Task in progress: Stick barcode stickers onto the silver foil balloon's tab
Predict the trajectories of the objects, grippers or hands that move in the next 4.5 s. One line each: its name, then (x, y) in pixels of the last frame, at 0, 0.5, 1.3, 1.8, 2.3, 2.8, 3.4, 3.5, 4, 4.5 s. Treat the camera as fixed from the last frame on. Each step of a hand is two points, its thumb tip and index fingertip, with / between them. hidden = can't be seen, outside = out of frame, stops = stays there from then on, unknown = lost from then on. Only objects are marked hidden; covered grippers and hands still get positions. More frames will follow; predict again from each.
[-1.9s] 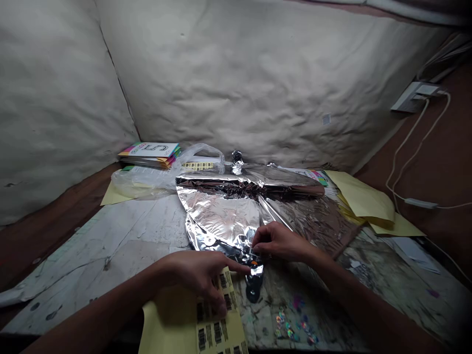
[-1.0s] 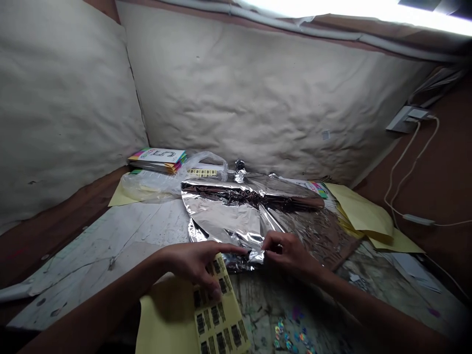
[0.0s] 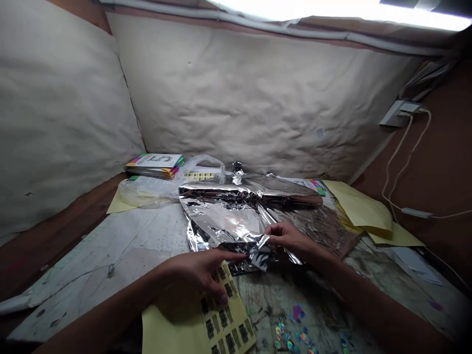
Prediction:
yellow barcode sticker sheet: (198, 315) (200, 306) (208, 286) (217, 274) (215, 281) (189, 321) (191, 324) (191, 325) (186, 326) (187, 328)
silver foil balloon: (254, 224) (250, 184) stops
small barcode sticker: hidden hidden hidden hidden hidden (250, 242) (255, 257) (254, 260) (254, 265) hidden
left hand: (225, 307)/(246, 255) (222, 314)/(245, 259) (223, 279)/(236, 236) (228, 231)/(227, 233) (228, 229)/(224, 240) (227, 273)/(240, 262) (230, 314)/(251, 275) (229, 314)/(250, 275) (224, 305)/(248, 271) (224, 306)/(245, 265)
right hand: (263, 241)/(264, 243) (267, 160)/(264, 163) (239, 172)/(240, 168) (236, 237)/(234, 235) (235, 232)/(234, 232) (256, 245)/(261, 246) (261, 253)/(255, 242) (265, 258)/(255, 250) (262, 272)/(253, 266) (259, 255)/(264, 257)

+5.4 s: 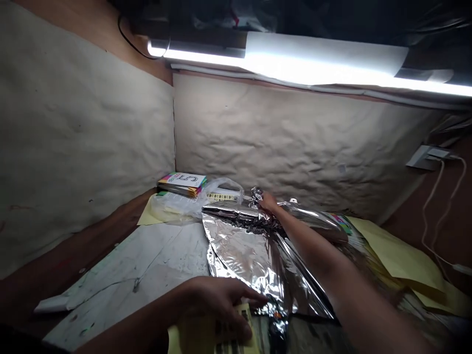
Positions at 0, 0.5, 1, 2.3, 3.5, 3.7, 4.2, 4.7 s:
yellow barcode sticker sheet: (210, 334) (242, 288) (242, 290) (209, 353) outside outside outside (229, 329)
silver foil balloon: (273, 270) (273, 270) (273, 270) (273, 270) (277, 259) (277, 260) (267, 215) (273, 212)
left hand: (249, 342)/(266, 296) (245, 248)/(242, 244) (250, 251)/(248, 252) (240, 344)/(252, 337) (257, 337)/(270, 282) (257, 349)/(273, 283) outside/(273, 298) (254, 315)/(264, 266)
right hand: (257, 192)/(259, 190) (260, 260)/(254, 250) (266, 252)/(263, 249) (284, 292)/(278, 283) (282, 275)/(287, 279) (280, 276)/(288, 285) (271, 192)/(276, 197) (260, 200)/(262, 197)

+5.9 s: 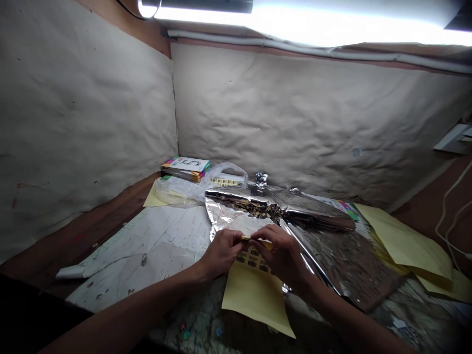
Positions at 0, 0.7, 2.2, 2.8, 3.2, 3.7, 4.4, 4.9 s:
yellow barcode sticker sheet: (254, 285) (251, 293) (211, 329) (227, 333) (234, 331) (243, 331) (237, 332) (247, 315)
silver foil balloon: (291, 248) (291, 248) (291, 248) (280, 245) (279, 241) (280, 239) (273, 218) (270, 195)
left hand: (249, 242)/(241, 252) (255, 244)/(249, 255) (244, 322)/(247, 322) (254, 316)/(255, 310) (262, 315)/(262, 309) (263, 314)/(253, 309) (261, 329)/(247, 314) (260, 334)/(251, 312)
right hand: (252, 240)/(253, 240) (264, 235)/(262, 239) (288, 276)/(280, 273) (286, 270)/(287, 274) (287, 261)/(288, 263) (285, 262)/(279, 259) (277, 202)/(283, 207) (263, 176)/(266, 176)

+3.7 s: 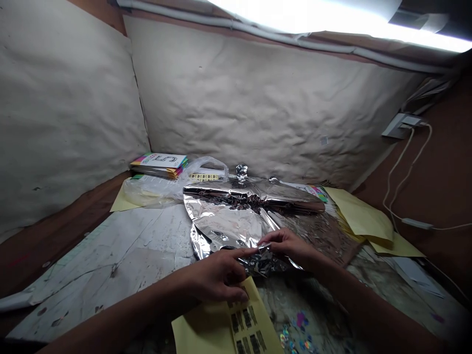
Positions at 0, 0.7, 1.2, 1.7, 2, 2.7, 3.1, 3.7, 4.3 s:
yellow barcode sticker sheet: (225, 323) (220, 324) (228, 306) (234, 258) (225, 270) (226, 272) (223, 273) (217, 283) (192, 321)
silver foil balloon: (258, 228) (252, 209) (250, 186) (255, 190) stops
small barcode sticker: hidden hidden hidden hidden hidden hidden hidden (233, 228) (258, 260)
left hand: (244, 302)/(235, 299) (243, 316)/(229, 305) (241, 322)/(232, 303) (226, 222)/(224, 214) (225, 219)/(223, 214) (231, 228)/(231, 227) (232, 233)/(234, 232) (225, 220)/(228, 233) (224, 278)/(219, 291)
right hand: (265, 248)/(259, 246) (255, 193)/(262, 197) (243, 168)/(245, 168) (247, 230)/(241, 221) (245, 233)/(240, 218) (243, 227)/(240, 226) (236, 230)/(233, 227) (245, 232)/(242, 234) (261, 264)/(268, 264)

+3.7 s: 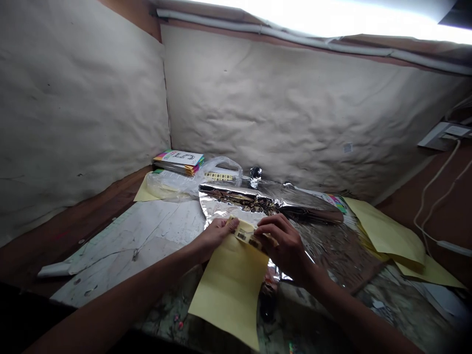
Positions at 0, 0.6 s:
yellow barcode sticker sheet: (231, 280) (207, 313)
small barcode sticker: (249, 229) (271, 264)
left hand: (241, 220)/(242, 234) (239, 276)/(232, 289)
right hand: (261, 234)/(258, 236) (274, 269)/(281, 270)

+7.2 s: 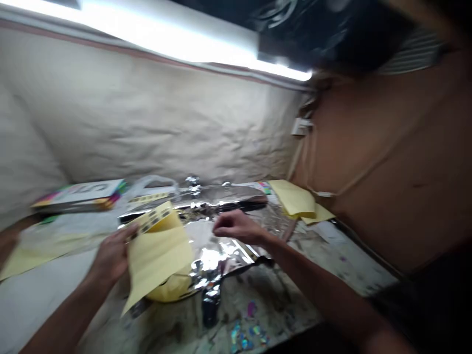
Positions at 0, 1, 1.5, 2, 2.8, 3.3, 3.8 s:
yellow barcode sticker sheet: (156, 254) (130, 284) outside (165, 335) (176, 281) (169, 295) (163, 307)
silver foil balloon: (214, 246) (214, 246) (210, 238) (198, 202) stops
left hand: (138, 228)/(143, 225) (134, 230)/(142, 229) (182, 306)/(184, 302) (186, 320)/(201, 296) (165, 240)/(168, 230) (172, 244)/(175, 238) (165, 243)/(169, 242)
right hand: (213, 235)/(211, 235) (212, 284)/(203, 286) (206, 248)/(210, 252) (198, 178)/(201, 181) (192, 234)/(192, 228) (188, 240)/(181, 237) (186, 245)/(184, 247)

